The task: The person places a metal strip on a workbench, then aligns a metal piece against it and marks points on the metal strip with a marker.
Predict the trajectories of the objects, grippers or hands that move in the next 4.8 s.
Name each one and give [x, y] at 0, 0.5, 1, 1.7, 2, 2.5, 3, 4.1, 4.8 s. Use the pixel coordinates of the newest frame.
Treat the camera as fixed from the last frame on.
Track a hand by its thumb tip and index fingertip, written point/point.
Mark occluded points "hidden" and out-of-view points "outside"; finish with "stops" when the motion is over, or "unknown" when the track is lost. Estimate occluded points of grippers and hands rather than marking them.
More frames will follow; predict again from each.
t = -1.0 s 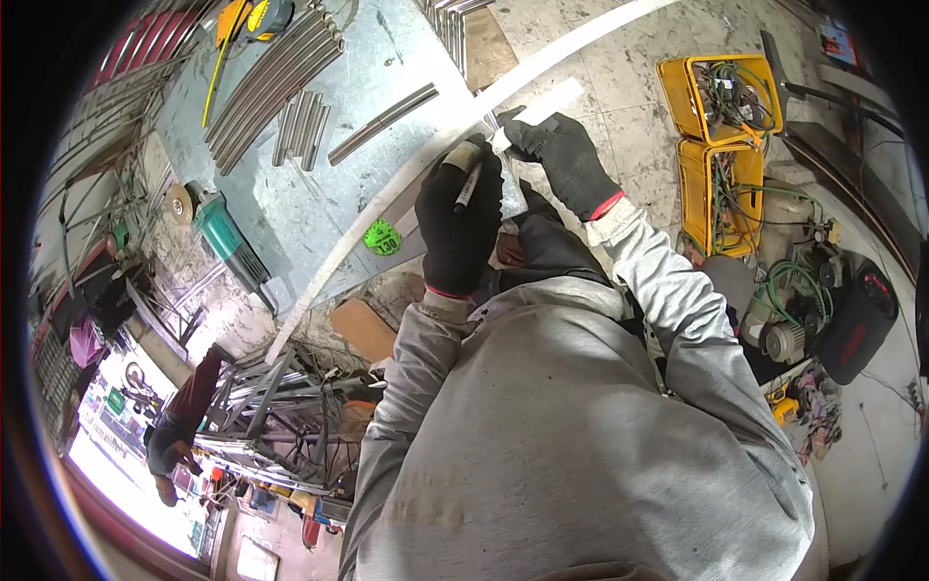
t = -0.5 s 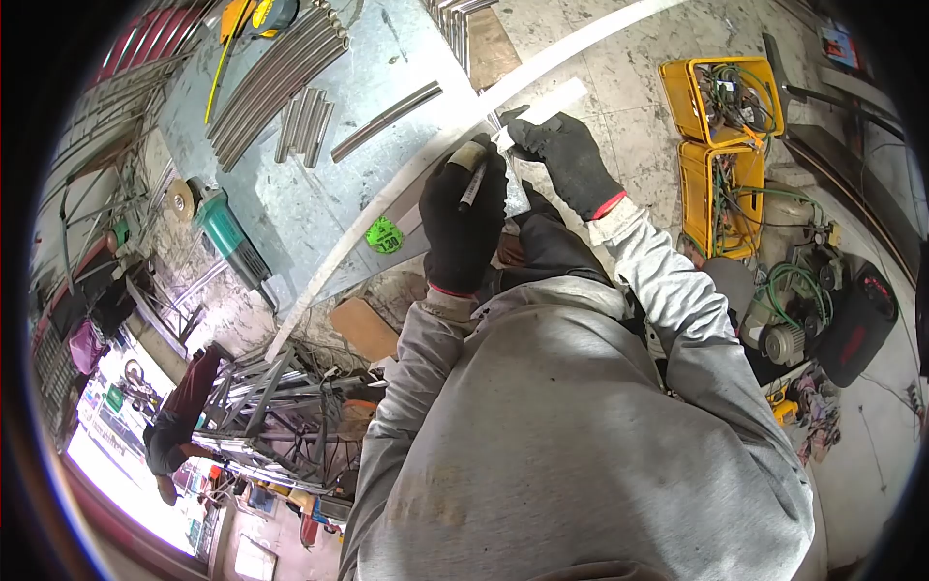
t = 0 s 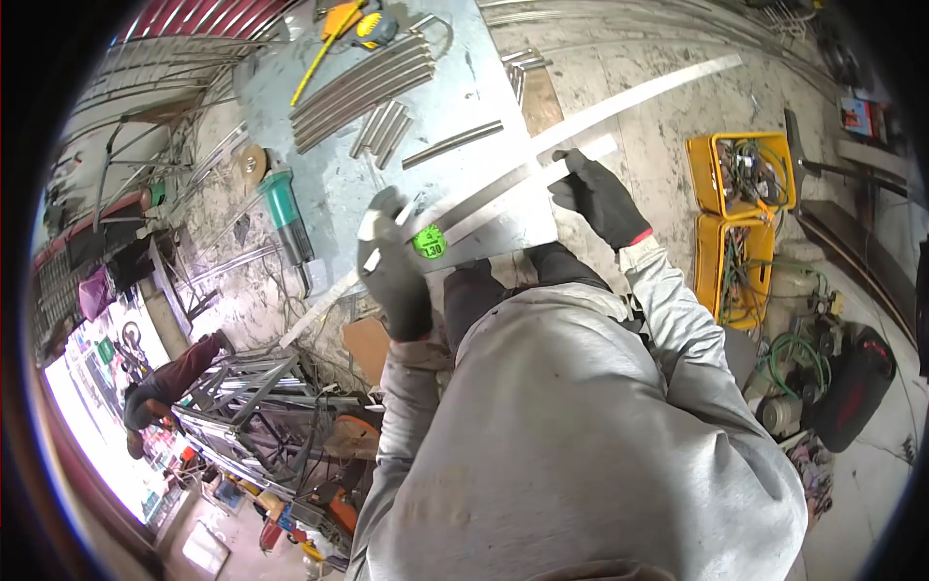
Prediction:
short flat metal strip: [528, 187] [531, 184] [489, 177] [439, 173] [434, 158] [411, 176] stops
small steel ruler: [486, 193] [486, 193] [486, 193] [486, 193] [486, 193] [486, 193] [416, 183] hidden [316, 225]
marker pen: [389, 237] [385, 285] [429, 229] [385, 216] [385, 222] [398, 263] [394, 226] [342, 140] [362, 201]
left hand: [384, 225]/[385, 198] [390, 277]/[380, 258] [437, 236]/[411, 209] [387, 217]/[376, 213] [392, 223]/[378, 214] [403, 257]/[392, 249] [400, 228]/[376, 213] [337, 149]/[331, 133] [372, 196]/[359, 194]
right hand: [576, 154]/[552, 160] [592, 153]/[583, 166] [547, 163]/[548, 184] [601, 138]/[591, 135] [572, 138]/[571, 136] [547, 166]/[547, 174] [424, 169]/[429, 174] [471, 142]/[460, 110] [465, 146]/[462, 112]

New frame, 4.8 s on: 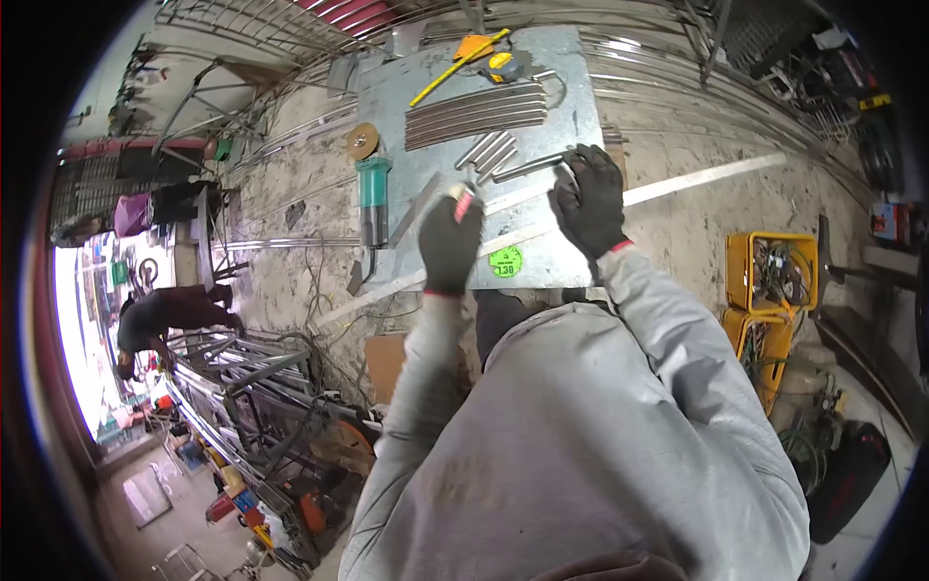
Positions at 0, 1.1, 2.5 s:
marker pen: [463, 205] [466, 244] [430, 154]
left hand: [476, 202]/[463, 197] [444, 237]/[465, 221] [425, 222]/[426, 222]
right hand: [562, 186]/[567, 157] [539, 239]/[523, 235] [564, 233]/[558, 213]

